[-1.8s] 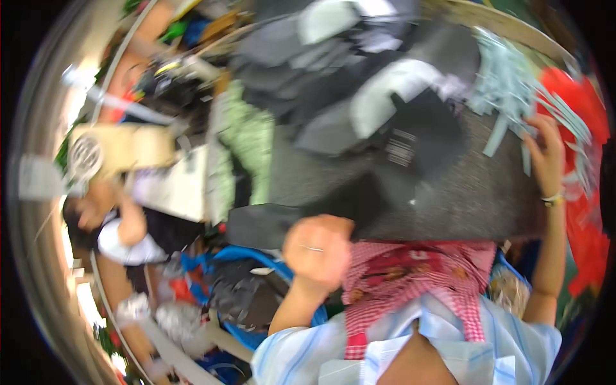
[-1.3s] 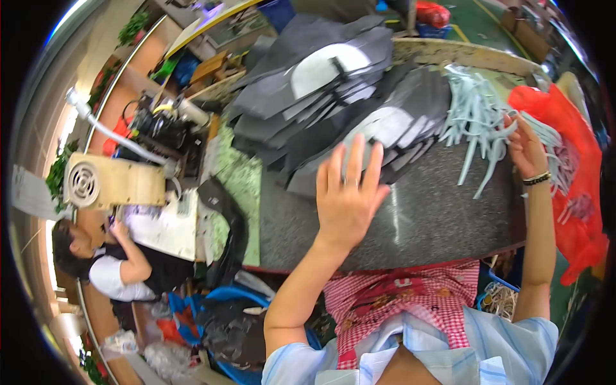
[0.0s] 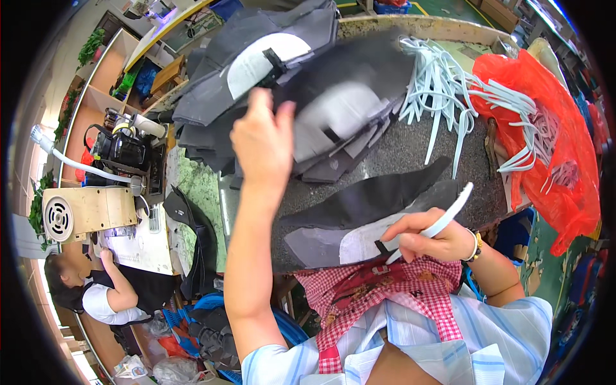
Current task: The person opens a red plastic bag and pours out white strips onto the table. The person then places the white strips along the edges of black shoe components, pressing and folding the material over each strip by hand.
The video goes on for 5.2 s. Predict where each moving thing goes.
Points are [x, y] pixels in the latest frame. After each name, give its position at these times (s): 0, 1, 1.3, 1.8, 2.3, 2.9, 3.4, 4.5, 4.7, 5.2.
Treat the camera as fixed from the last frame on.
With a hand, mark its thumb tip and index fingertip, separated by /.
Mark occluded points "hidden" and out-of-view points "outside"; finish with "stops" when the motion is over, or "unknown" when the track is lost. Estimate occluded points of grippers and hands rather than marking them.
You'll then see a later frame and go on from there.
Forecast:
black shoe component: [371, 223] [365, 226] [368, 222] [367, 222] [380, 223] [369, 240] stops
black shoe component: [332, 111] [312, 110] stops
white strip: [438, 226] [365, 230] [368, 227] [368, 227] [386, 220] [386, 220] [386, 220] hidden hidden hidden
left hand: [303, 111]/[280, 104] [326, 246]/[320, 247] [387, 263]/[376, 239] [374, 256]/[382, 227] [385, 221]/[383, 195] [390, 241]/[399, 216] [393, 239]/[402, 217] [307, 233]/[299, 236] [298, 228]/[290, 235] [335, 258]/[325, 236]
right hand: [403, 239]/[384, 239] [382, 226]/[387, 218] [397, 220]/[399, 211] [415, 205]/[423, 187] [430, 234]/[422, 211] [445, 189]/[436, 193] [441, 219]/[424, 196] [362, 269]/[347, 247] [359, 274]/[349, 255] [378, 266]/[357, 246]

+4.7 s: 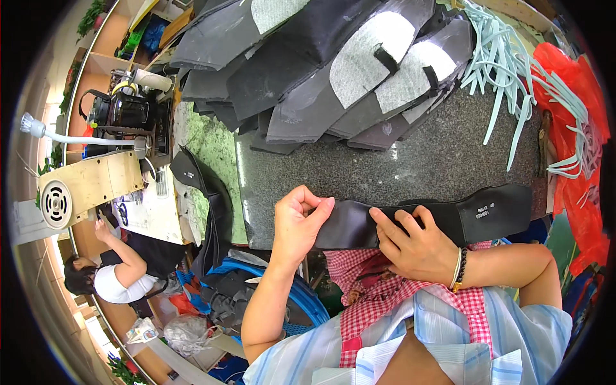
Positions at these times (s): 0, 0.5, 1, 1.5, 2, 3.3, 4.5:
black shoe component: [409, 223] [412, 220] [410, 219] [190, 191] [202, 178] stops
black shoe component: [366, 60] [366, 60] [366, 60] [366, 60] [391, 50] [434, 201] [419, 212]
white strip: [519, 132] [519, 132] [519, 132] [516, 131] [556, 130] [500, 223] [426, 216]
left hand: [332, 199]/[322, 208] [374, 239]/[366, 214] [408, 253]/[409, 234] [223, 217]/[204, 211] [373, 82]/[369, 44] [438, 240]/[440, 195] [436, 257]/[427, 227]
right hand: [396, 257]/[387, 234] [419, 253]/[400, 227] [433, 253]/[427, 240] [527, 122]/[524, 114] [533, 122]/[521, 115] [520, 222]/[494, 244] [478, 211]/[480, 200]

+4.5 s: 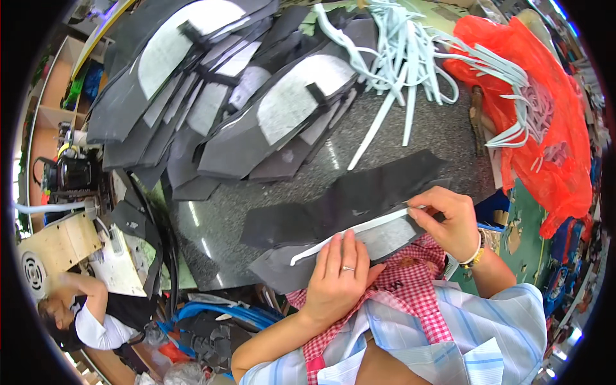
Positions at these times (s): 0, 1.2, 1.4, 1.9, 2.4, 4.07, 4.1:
black shoe component: [346, 226] [356, 232] [353, 231] [348, 237] [351, 239] stops
white strip: [348, 232] [317, 249] [317, 249] [317, 249] [317, 249] hidden hidden
left hand: [378, 265]/[359, 240] [382, 233]/[391, 209] [383, 235]/[392, 210] [375, 258]/[373, 239] [297, 266]/[294, 251] [299, 279]/[294, 261] [296, 278]/[292, 260]
right hand: [410, 212]/[410, 200] [433, 200]/[419, 186] [435, 192]/[414, 175] [403, 248]/[379, 214] [354, 246]/[336, 228] [342, 273]/[317, 253] [342, 274]/[316, 253]

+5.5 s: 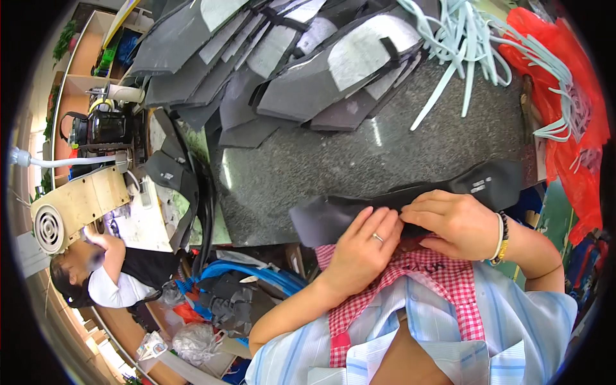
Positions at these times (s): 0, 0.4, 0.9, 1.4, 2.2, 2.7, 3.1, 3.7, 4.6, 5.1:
black shoe component: [404, 204] [396, 204] [401, 203] [399, 202] [376, 193] [172, 181] stops
black shoe component: [369, 51] [369, 51] [369, 51] [369, 51] [369, 51] [375, 41] [403, 98] [408, 181] stops
white strip: hidden hidden hidden hidden hidden [461, 23] [525, 31] [492, 217] [413, 189] [425, 185]
left hand: [385, 242]/[392, 216] [406, 233]/[409, 216] [402, 223]/[403, 209] [391, 224]/[398, 198] [364, 231]/[372, 218] [362, 83]/[348, 43] [389, 132]/[402, 96] [423, 230]/[422, 208] [415, 222]/[404, 201] [411, 224]/[424, 188]
right hand: [435, 246]/[414, 217] [443, 240]/[421, 220] [434, 233]/[423, 199] [427, 224]/[426, 209] [474, 172]/[465, 154] [465, 40]/[466, 38] [509, 41]/[514, 44] [481, 189]/[464, 194] [425, 188]/[435, 179] [469, 171]/[475, 158]

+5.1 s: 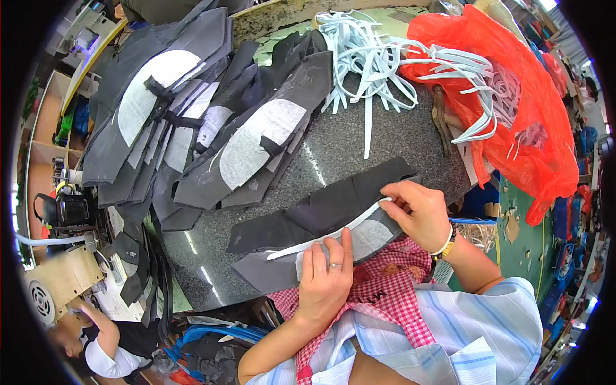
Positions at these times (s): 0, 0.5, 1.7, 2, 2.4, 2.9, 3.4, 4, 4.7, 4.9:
black shoe component: [327, 226] [344, 222] [324, 250] [327, 249] [319, 254] [320, 260] [322, 261] [324, 263] [323, 260] [327, 255]
white strip: [332, 237] [283, 256] [283, 256] [283, 256] [283, 256] hidden hidden hidden hidden hidden
left hand: [344, 267]/[342, 234] [351, 209]/[339, 176] [332, 275]/[316, 256] [301, 275]/[294, 262] [272, 272]/[271, 255] [283, 277]/[276, 256] [275, 270]/[273, 252] [257, 255]/[248, 261] [317, 283]/[317, 257] [317, 283]/[324, 261]
right hand: [384, 207]/[388, 192] [404, 219]/[392, 202] [382, 248]/[351, 236] [340, 259]/[321, 240] [321, 248]/[313, 236] [326, 273]/[312, 262] [320, 256]/[307, 243] [324, 290]/[305, 269] [369, 274]/[348, 258] [367, 275]/[346, 262]

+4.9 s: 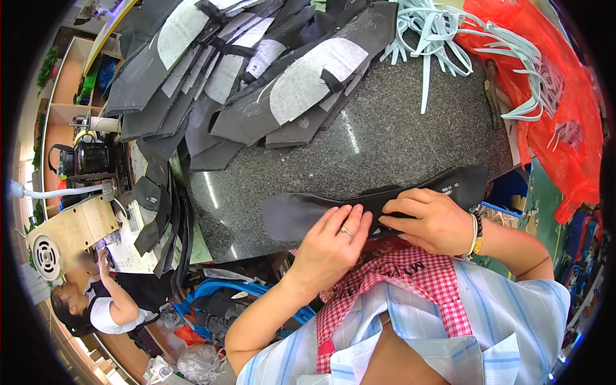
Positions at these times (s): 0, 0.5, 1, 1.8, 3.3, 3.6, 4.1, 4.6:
black shoe component: [375, 207] [378, 212] [141, 214] [141, 226] stops
tangled white strips: hidden hidden [435, 48] [423, 68] [393, 144] [398, 143] [406, 146] [471, 96]
left hand: [355, 240]/[366, 216] [379, 237]/[381, 222] [168, 229]/[158, 222] [348, 101]/[331, 65] [409, 168]/[396, 135] [396, 151]/[396, 145] [365, 134]/[366, 130] [462, 88]/[455, 80]
right hand: [408, 237]/[389, 219] [428, 230]/[405, 213] [451, 66]/[440, 46] [429, 43]/[430, 62] [411, 160]/[399, 142] [418, 138]/[410, 134] [421, 175]/[416, 163] [473, 80]/[462, 78]

